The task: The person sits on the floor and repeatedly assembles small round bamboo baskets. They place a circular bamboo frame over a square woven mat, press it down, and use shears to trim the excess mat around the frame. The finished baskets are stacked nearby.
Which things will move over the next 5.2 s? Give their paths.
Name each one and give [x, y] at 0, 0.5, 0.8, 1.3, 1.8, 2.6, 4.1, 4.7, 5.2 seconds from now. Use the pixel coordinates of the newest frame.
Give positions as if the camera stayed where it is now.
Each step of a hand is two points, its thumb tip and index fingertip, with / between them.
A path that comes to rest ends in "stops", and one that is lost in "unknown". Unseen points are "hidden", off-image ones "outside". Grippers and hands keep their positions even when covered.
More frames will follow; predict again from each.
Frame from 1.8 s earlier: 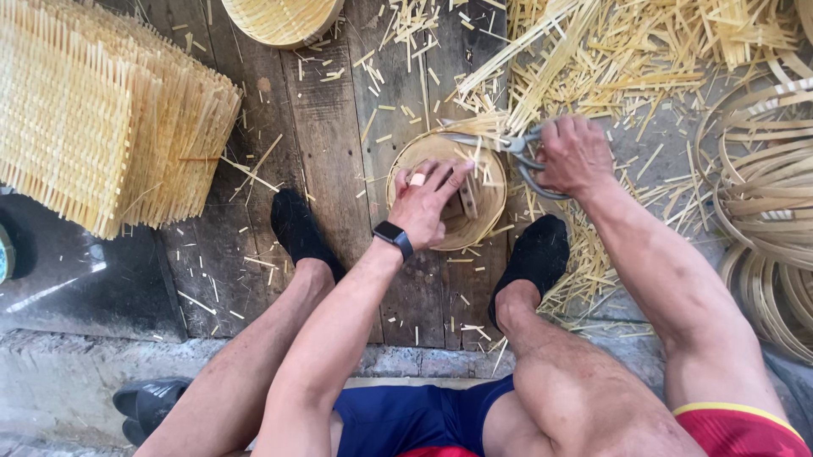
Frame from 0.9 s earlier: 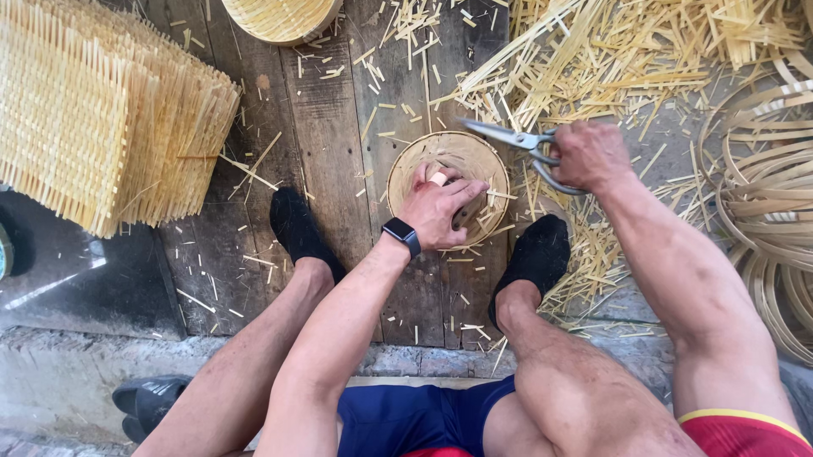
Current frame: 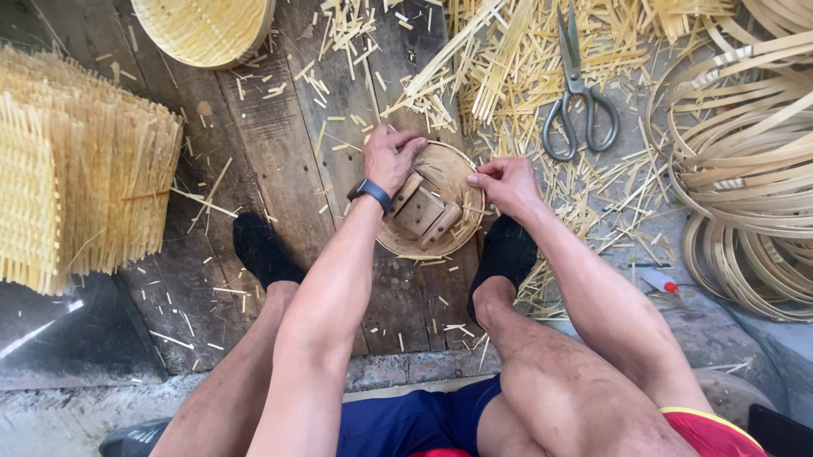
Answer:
round wooden mold with handle: [426, 204] [429, 201] [428, 195] [421, 181] [438, 178] [580, 157] [588, 165] [451, 159] [426, 161]
round woven bamboo basket: [426, 201] [426, 203] [424, 199] [417, 184] [410, 170] [382, 178] outside outside outside
left hand: [420, 138]/[412, 129] [375, 189]/[369, 183] [369, 192]/[369, 189] [393, 219]/[398, 217] [385, 190]/[384, 166] [315, 149]/[336, 163] [248, 58]/[259, 41] [385, 155]/[382, 143] [110, 177]/[37, 162]
right hand: [473, 181]/[482, 179] [481, 199]/[484, 195] [486, 196]/[482, 194] [463, 207]/[466, 211] [423, 206]/[439, 172] [569, 173]/[602, 151] [570, 179]/[628, 156] [517, 155]/[485, 155] [495, 188]/[484, 194]

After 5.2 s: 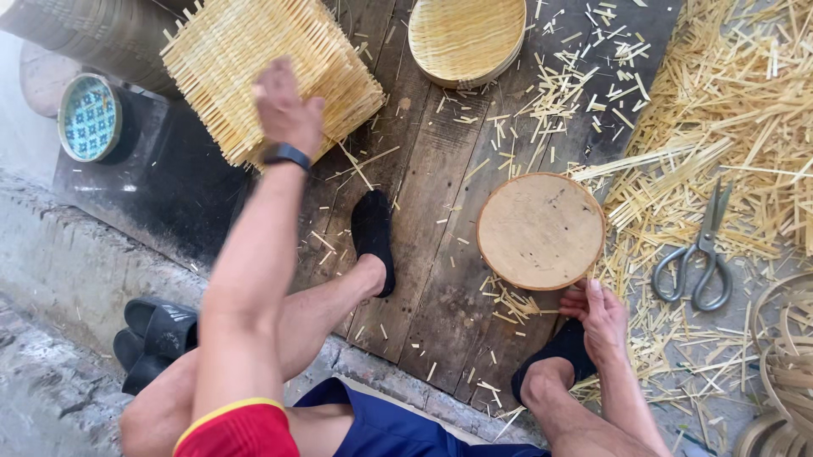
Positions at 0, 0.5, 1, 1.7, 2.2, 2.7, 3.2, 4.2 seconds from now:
woven bamboo mat: [252, 66] [239, 27] [451, 73] [548, 224] [547, 215] [567, 228] stops
left hand: [324, 104]/[295, 67] [241, 73]/[245, 76] [394, 155]/[410, 136] [489, 212]/[474, 192] [486, 208]/[475, 189] [470, 179]/[456, 165] [471, 182]/[461, 168] [483, 185]/[476, 172]
right hand: [592, 282]/[575, 283] [586, 288]/[572, 288] [619, 282]/[595, 275] [591, 255]/[596, 248] [621, 255]/[641, 250] outside outside outside

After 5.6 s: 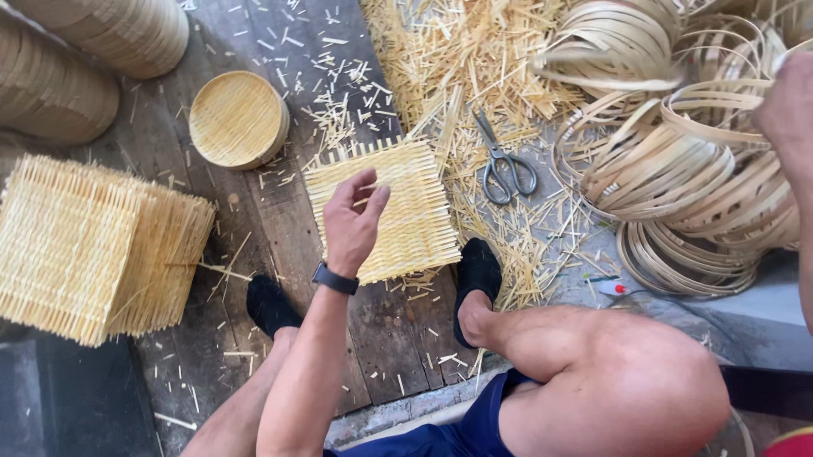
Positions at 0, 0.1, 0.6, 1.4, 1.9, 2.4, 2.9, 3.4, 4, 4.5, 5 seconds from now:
woven bamboo mat: [385, 211] [385, 211] [385, 211] [385, 211] [385, 211] [385, 211] [385, 211] [385, 211] [385, 211] [385, 211] [375, 195]
thin bamboo hoop: hidden hidden [454, 86] [395, 252] [377, 206] [365, 206] [379, 214] [383, 214] [382, 217] [384, 219] [382, 210]
left hand: [385, 190]/[372, 172] [383, 197]/[373, 181] [458, 171]/[454, 140] [324, 172]/[359, 205] [295, 170]/[309, 190] [275, 170]/[284, 192] [330, 223]/[324, 216] [334, 229]/[327, 225] [336, 231]/[330, 228] [335, 233]/[331, 230] [365, 171]/[361, 163]
right hand: [744, 95]/[749, 104] [748, 103]/[754, 110] [472, 104]/[480, 103] [354, 191]/[359, 173] [430, 136]/[414, 142] [420, 159]/[409, 144] [428, 199]/[431, 189] [431, 201]/[431, 192] [430, 202]/[434, 190] [432, 203]/[435, 195] [369, 271]/[356, 229]

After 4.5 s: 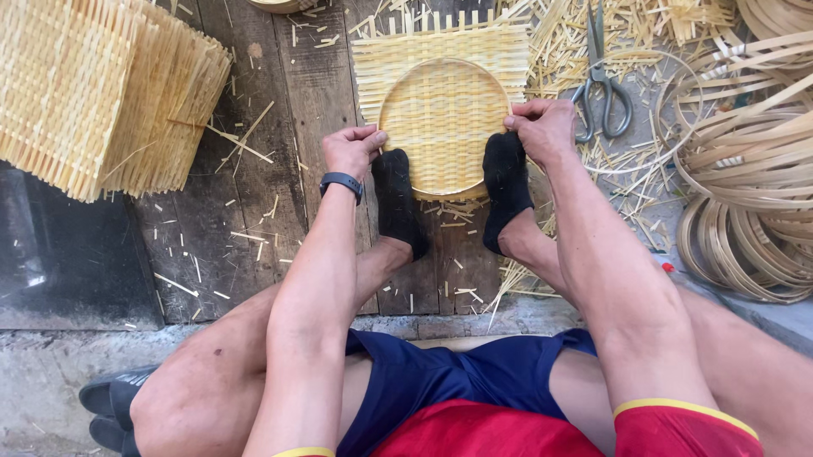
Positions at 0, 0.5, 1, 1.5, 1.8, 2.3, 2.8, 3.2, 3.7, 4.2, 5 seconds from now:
metal shears: [598, 74] [598, 74] [598, 74] [598, 74] [598, 74] [598, 74] [598, 74] [598, 74] [598, 74] [577, 100] [526, 136]
round wooden mold with handle: hidden hidden hidden hidden hidden hidden hidden [473, 79] [445, 132] [443, 124] [451, 139]
woven bamboo mat: [442, 114] [449, 87] [447, 77] [447, 96] [448, 103] [444, 105] [445, 97] [513, 97] [459, 128] [454, 102] [460, 120]
thin bamboo hoop: [445, 127] [449, 116] [441, 112] [445, 115] [445, 121] [441, 122] [434, 110] [480, 104] [445, 132] [443, 124] [451, 139]
thin bamboo hoop: [635, 112] [635, 112] [635, 112] [635, 112] [635, 112] [635, 112] [635, 112] [655, 111] hidden hidden hidden
left hand: [383, 132]/[378, 127] [439, 59]/[435, 47] [438, 50]/[435, 50] [440, 43]/[430, 61] [439, 46]/[423, 68] [424, 46]/[406, 86] [433, 66]/[412, 66] [464, 146]/[467, 124] [455, 169]/[423, 134] [467, 164]/[446, 92] [483, 153]/[436, 103]
right hand: [508, 120]/[514, 110] [417, 186]/[414, 134] [439, 107]/[436, 78] [466, 45]/[468, 58] [479, 43]/[479, 82] [479, 50]/[481, 81] [621, 164]/[630, 128] [666, 162]/[651, 149] [722, 162]/[728, 155] [568, 149]/[585, 133] [540, 149]/[557, 135]

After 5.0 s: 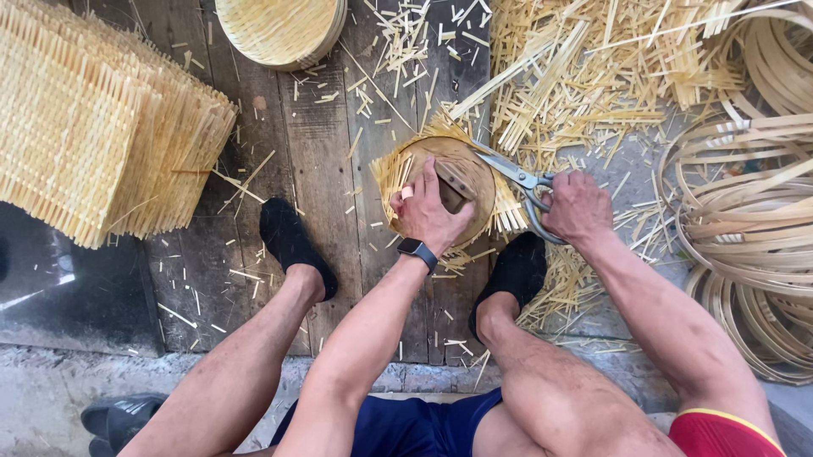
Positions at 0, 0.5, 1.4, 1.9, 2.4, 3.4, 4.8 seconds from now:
metal shears: [527, 182] [530, 172] [531, 163] [527, 178] [522, 172] [517, 171] [504, 169]
round wooden mold with handle: [442, 190] [441, 191] [444, 201] [452, 206] [451, 209] [441, 205] [443, 206]
woven bamboo mat: [442, 188] [443, 189] [444, 201] [451, 204] [449, 208] stops
thin bamboo hoop: [442, 190] [441, 191] [444, 201] [452, 206] [449, 209] [441, 205] [443, 206]
left hand: [475, 206]/[428, 154] [478, 209]/[443, 153] [470, 219]/[418, 163] [479, 226]/[441, 165] [459, 247]/[469, 175] [445, 235]/[422, 175] [449, 241]/[446, 166]
right hand: [541, 197]/[560, 182] [542, 181]/[563, 174] [536, 191]/[567, 165] [536, 205]/[567, 187] [546, 185]/[562, 174] [538, 188]/[557, 171] [530, 179]/[554, 169]

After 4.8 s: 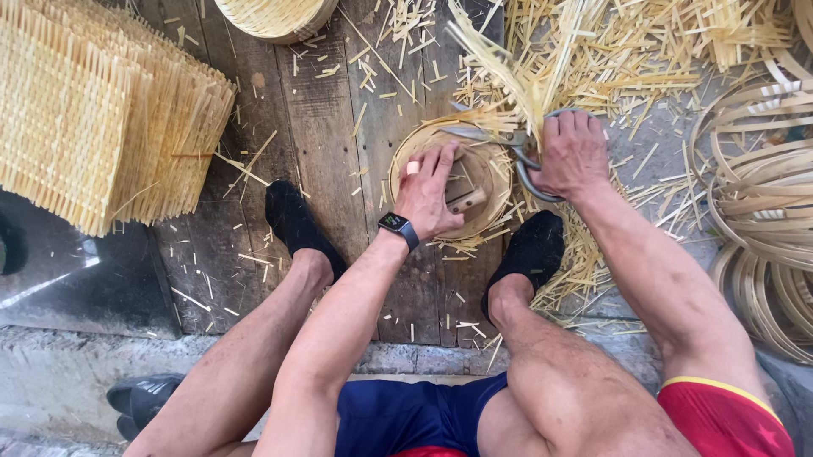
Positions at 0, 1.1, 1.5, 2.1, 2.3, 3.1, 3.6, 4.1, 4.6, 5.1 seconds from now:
metal shears: [514, 141] [617, 101] [623, 90] stops
round wooden mold with handle: [450, 182] [448, 177] [459, 182] [451, 184] [452, 184] [466, 143] [525, 103] [552, 151] [614, 162] [615, 168]
woven bamboo mat: [450, 182] [448, 177] [459, 182] [451, 184] [452, 184] [466, 143] [516, 85] [440, 135] [428, 144] outside
thin bamboo hoop: [450, 182] [448, 177] [459, 182] [451, 184] [452, 184] [466, 143] [516, 85] [440, 135] [428, 144] outside
left hand: [456, 217]/[452, 138] [449, 125]/[433, 105] [472, 125]/[465, 118] [404, 162]/[397, 157] [406, 162]/[397, 160] [434, 174]/[434, 163] [486, 93]/[483, 71] [387, 90]/[386, 103] [491, 163]/[475, 132] [332, 57]/[347, 36]
right hand: [543, 151]/[569, 139] [590, 157]/[628, 131] [503, 166]/[510, 170] [502, 189]/[503, 186] [505, 188]/[506, 184] [514, 161]/[535, 142] [527, 111]/[515, 95] [594, 145]/[572, 135] [601, 169]/[662, 145] [604, 171]/[667, 150]

